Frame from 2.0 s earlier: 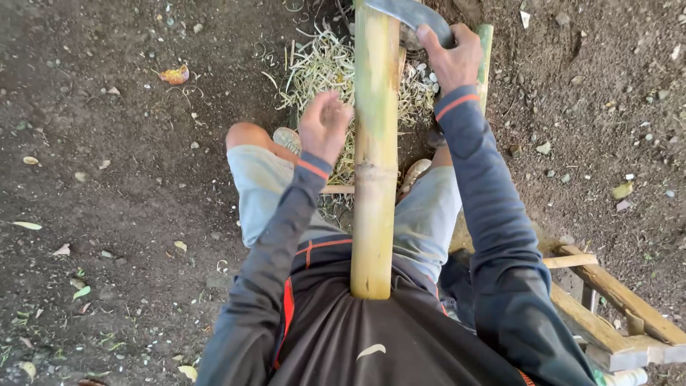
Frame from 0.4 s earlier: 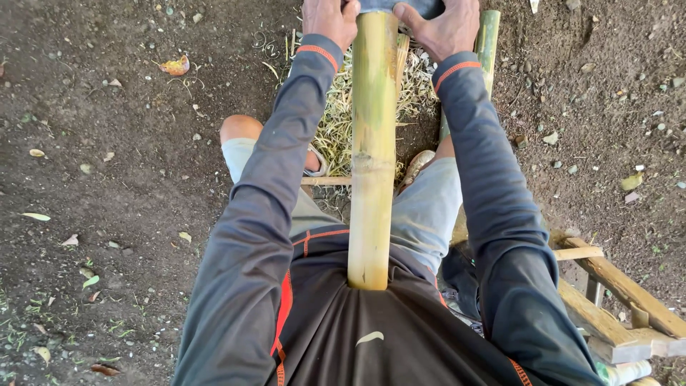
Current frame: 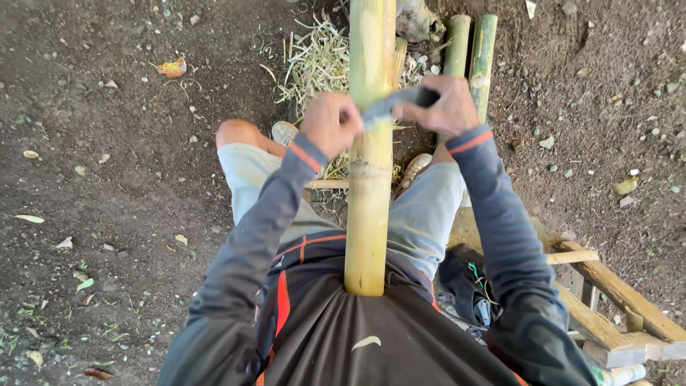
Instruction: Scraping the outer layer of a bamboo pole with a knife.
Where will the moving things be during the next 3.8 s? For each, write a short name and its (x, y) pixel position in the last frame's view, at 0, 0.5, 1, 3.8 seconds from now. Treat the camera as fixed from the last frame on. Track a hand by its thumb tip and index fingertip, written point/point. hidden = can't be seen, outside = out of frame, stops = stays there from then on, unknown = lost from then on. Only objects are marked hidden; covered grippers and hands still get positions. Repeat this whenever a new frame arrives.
curved steel knife: (399, 100) outside (397, 3) outside
left hand: (355, 104)/(352, 110) outside (356, 12)/(348, 12) outside
right hand: (397, 106)/(426, 101) outside (400, 18)/outside outside

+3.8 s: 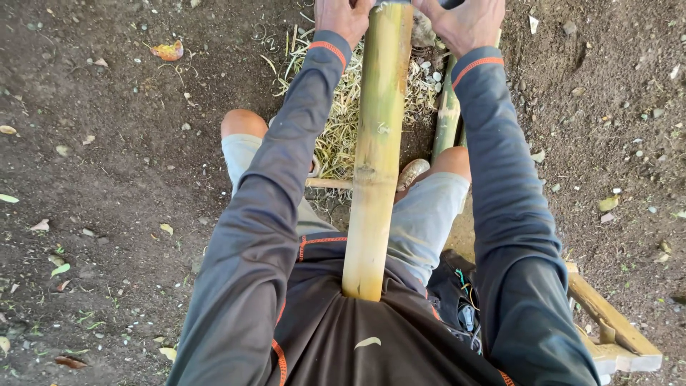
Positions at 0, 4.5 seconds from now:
left hand: outside/(355, 3) (378, 24)/(364, 32)
right hand: outside (434, 51)/(468, 40)

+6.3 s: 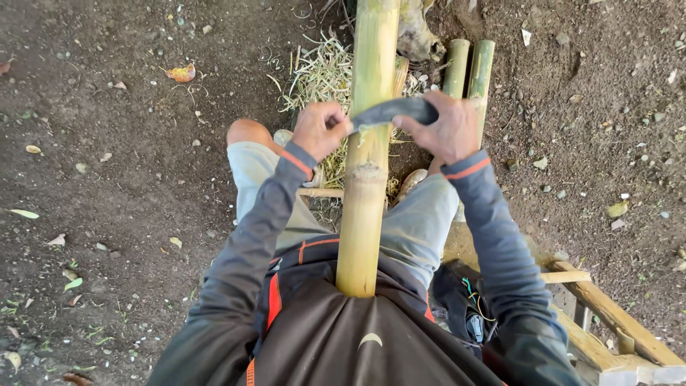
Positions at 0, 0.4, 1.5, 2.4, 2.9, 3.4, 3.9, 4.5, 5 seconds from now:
curved steel knife: (394, 108) (396, 116) (401, 118) (410, 52) (405, 71) (411, 49) outside (403, 35) (403, 92)
long, partly scraped bamboo pole: (369, 136) (369, 136) (369, 136) (382, 122) (380, 129) (378, 128) stops
left hand: (348, 122)/(341, 124) (348, 129)/(342, 131) (354, 132)/(352, 134) (401, 125)/(378, 104) (398, 141)/(365, 112) (378, 100)/(341, 70) outside (360, 46)/(357, 40) (361, 108)/(360, 109)
right hand: (396, 116)/(423, 111) (395, 129)/(416, 124) (401, 129)/(422, 120) (415, 63)/(439, 79) (409, 84)/(430, 88) (410, 60)/(441, 66) outside/(440, 8) (399, 45)/(438, 51) (400, 104)/(426, 104)

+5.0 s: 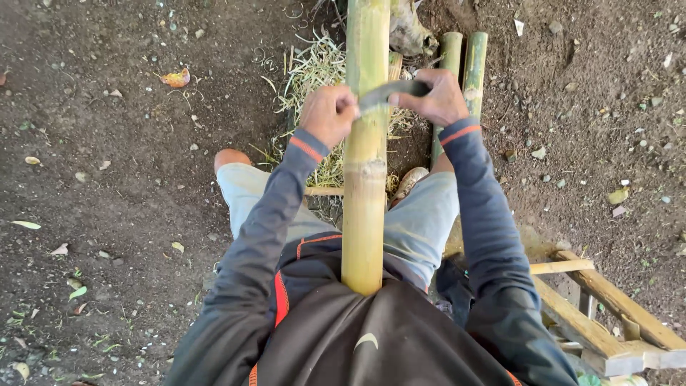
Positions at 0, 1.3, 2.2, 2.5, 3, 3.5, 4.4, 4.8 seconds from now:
curved steel knife: (394, 90) (393, 57) (420, 74) (411, 57) (388, 18) outside (393, 4) (393, 52)
long, partly scraped bamboo pole: (366, 133) (366, 133) (374, 117) (370, 117) (365, 128) stops
left hand: (354, 107)/(353, 108) (350, 75)/(346, 79) (383, 162)/(361, 140) (379, 165)/(363, 142) (355, 23)/(352, 7) outside (362, 1)/outside (361, 52)/(355, 52)
right hand: (391, 101)/(418, 101) (389, 65)/(425, 62) (423, 84)/(451, 102) (413, 69)/(439, 88) (394, 26)/(420, 38) (394, 1)/(416, 1) (389, 15)/(421, 20) (387, 63)/(416, 65)

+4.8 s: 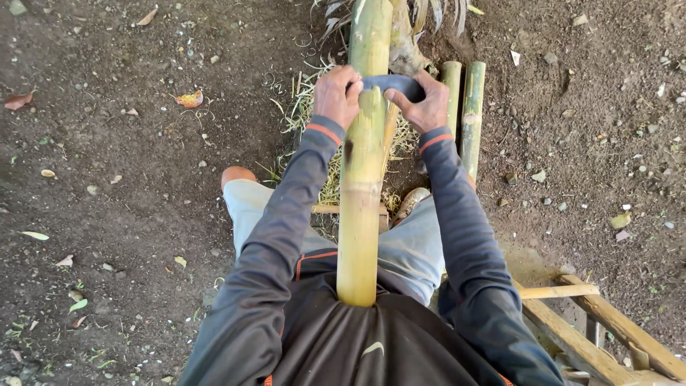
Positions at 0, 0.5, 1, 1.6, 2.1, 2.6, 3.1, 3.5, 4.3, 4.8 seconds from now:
curved steel knife: (390, 84) (390, 96) (393, 31) (395, 57) (388, 137) (394, 32) (392, 44) (391, 77) (388, 92) (397, 31)
left hand: (359, 83)/(354, 83) (354, 98)/(353, 101) (364, 30)/(359, 26) (362, 59)/(356, 54) (356, 145)/(352, 146) (361, 38)/(358, 35) (361, 42)/(356, 39) (357, 77)/(351, 76) (350, 96)/(347, 97) (354, 36)/(352, 34)
right hand: (385, 94)/(412, 95) (387, 104)/(411, 103) (391, 34)/(422, 39) (392, 64)/(422, 69) (389, 139)/(412, 138) (392, 43)/(415, 37) (391, 48)/(414, 44) (389, 85)/(413, 81) (391, 101)/(413, 96) (403, 43)/(430, 46)

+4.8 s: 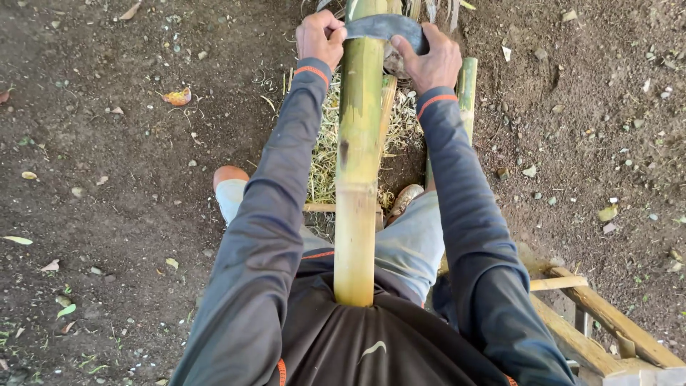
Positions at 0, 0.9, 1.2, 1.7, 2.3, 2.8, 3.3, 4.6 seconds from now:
curved steel knife: (386, 25) (381, 46) (382, 15) (378, 102) (382, 17) (376, 18) (380, 130) (378, 91)
left hand: (342, 29)/(339, 28) (340, 61)/(335, 56) (343, 29)/(335, 23) (334, 116)/(328, 120) (339, 36)/(334, 30) (337, 35)/(331, 30) (334, 142)/(329, 141) (333, 109)/(327, 111)
right hand: (393, 38)/(420, 41) (386, 59)/(410, 50) (387, 31)/(415, 26) (381, 115)/(409, 108) (387, 29)/(410, 15) (383, 30)/(408, 15) (382, 131)/(400, 114) (381, 105)/(404, 89)

